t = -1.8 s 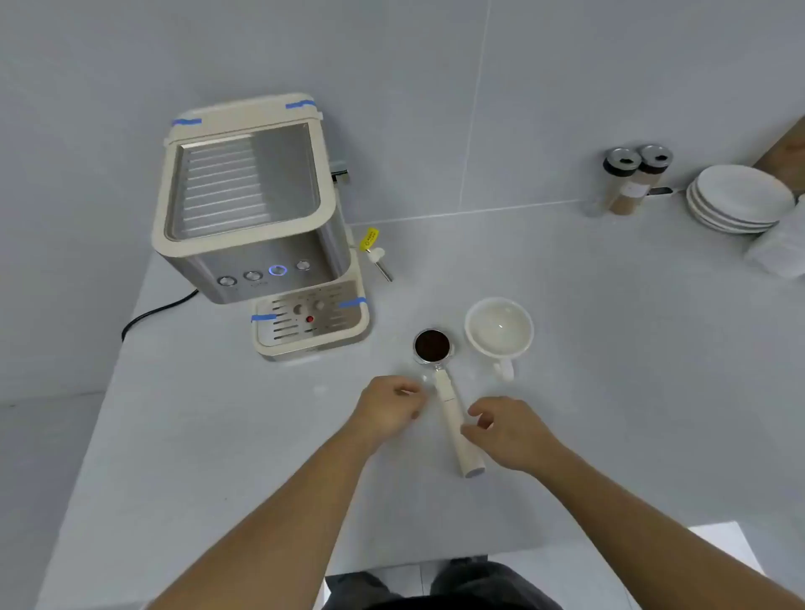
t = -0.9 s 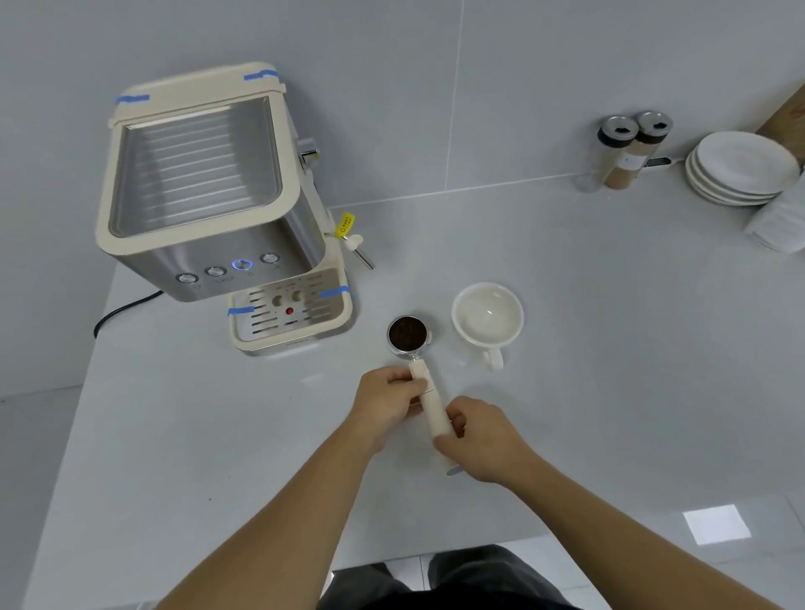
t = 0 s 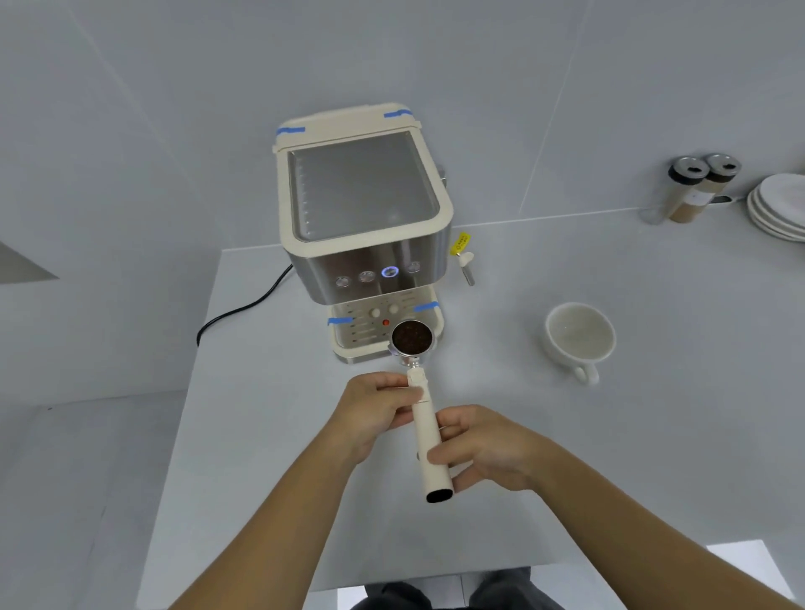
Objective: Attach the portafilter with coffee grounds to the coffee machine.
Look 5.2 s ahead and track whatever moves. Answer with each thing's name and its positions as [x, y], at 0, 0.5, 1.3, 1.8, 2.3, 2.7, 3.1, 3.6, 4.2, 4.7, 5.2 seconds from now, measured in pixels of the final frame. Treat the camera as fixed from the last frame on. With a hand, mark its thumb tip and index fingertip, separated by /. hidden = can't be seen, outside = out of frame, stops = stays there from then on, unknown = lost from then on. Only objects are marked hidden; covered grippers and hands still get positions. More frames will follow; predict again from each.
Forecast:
portafilter with cream handle: [423, 407] [398, 387] [366, 345] [362, 324] [339, 321] [321, 318] [322, 319] [374, 325] [389, 323] stops
left hand: [420, 394]/[419, 386] [357, 347]/[361, 337] [376, 207]/[376, 164] [389, 210]/[388, 169] [390, 211]/[389, 171] [389, 211]/[389, 171] [390, 211]/[390, 173] [388, 211]/[390, 171] [386, 211]/[390, 172] [386, 212]/[384, 182] [437, 265]/[445, 245]
right hand: [430, 460]/[414, 438] [396, 437]/[386, 422] [359, 385]/[353, 360] [344, 360]/[343, 337] [307, 348]/[320, 327] [283, 333]/[307, 314] [288, 334]/[309, 312] [347, 358]/[349, 337] [376, 364]/[375, 348] [404, 358]/[392, 349] [527, 307]/[509, 305]

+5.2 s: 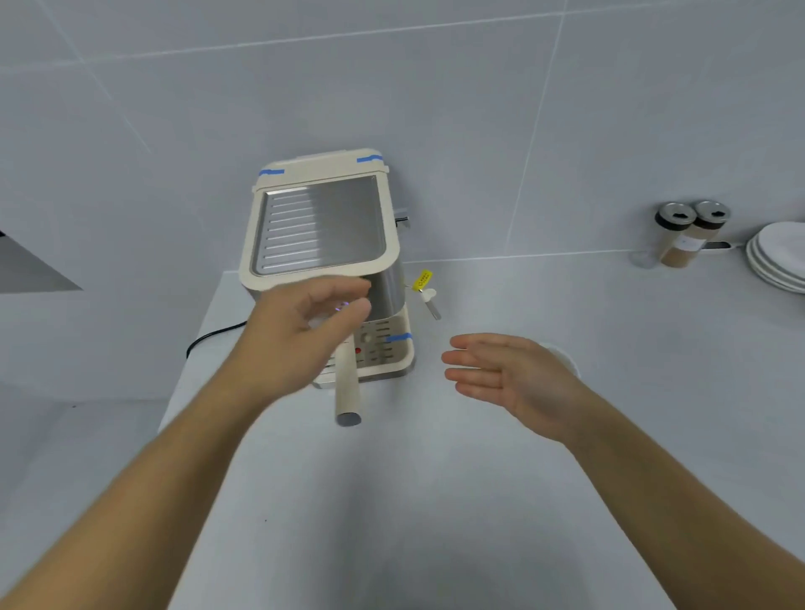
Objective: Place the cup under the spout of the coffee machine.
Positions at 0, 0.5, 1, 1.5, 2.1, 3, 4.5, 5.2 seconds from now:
white cup: [561, 360] [561, 360] [561, 360] [547, 374] [469, 367] [385, 348] [369, 338] [369, 339]
left hand: [363, 306]/[373, 287] [476, 403]/[489, 400] [521, 396]/[528, 396] [532, 385]/[540, 376] [464, 388]/[466, 376] [388, 375]/[391, 365] [397, 372]/[377, 346] [414, 390]/[402, 375]
right hand: [468, 349]/[454, 344] [599, 365]/[581, 363] [597, 382]/[588, 382] [576, 377]/[567, 370] [497, 374]/[480, 348] [411, 353]/[402, 337] [393, 336]/[380, 334] [416, 354]/[405, 343]

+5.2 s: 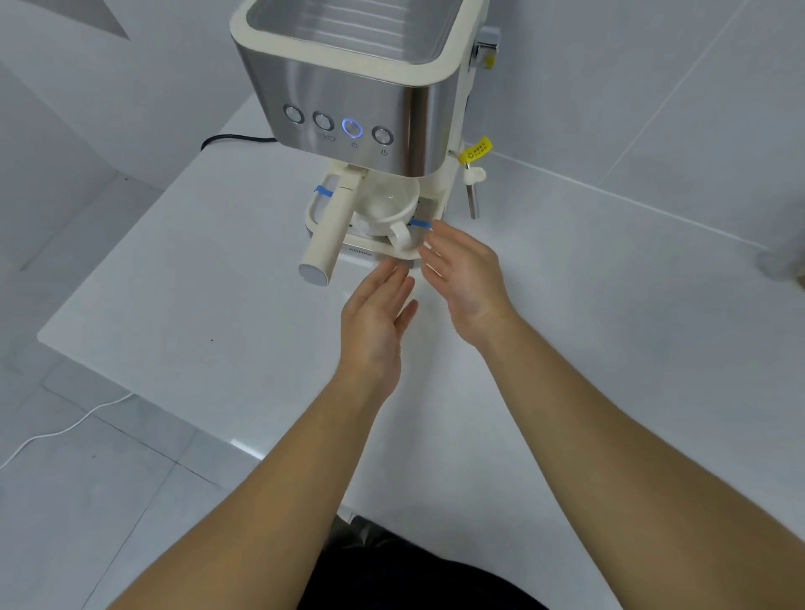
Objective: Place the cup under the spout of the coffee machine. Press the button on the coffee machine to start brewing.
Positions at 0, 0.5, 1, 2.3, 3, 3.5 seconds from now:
left hand: [401, 278]/[397, 258] [283, 181]/[309, 148] [258, 67]/[282, 18] [275, 74]/[308, 31] [269, 64]/[304, 18] [255, 47]/[277, 47]
right hand: [424, 240]/[419, 224] [461, 154]/[442, 138] [373, 91]/[386, 18] [356, 74]/[382, 55] [384, 85]/[391, 47] [391, 50]/[410, 85]

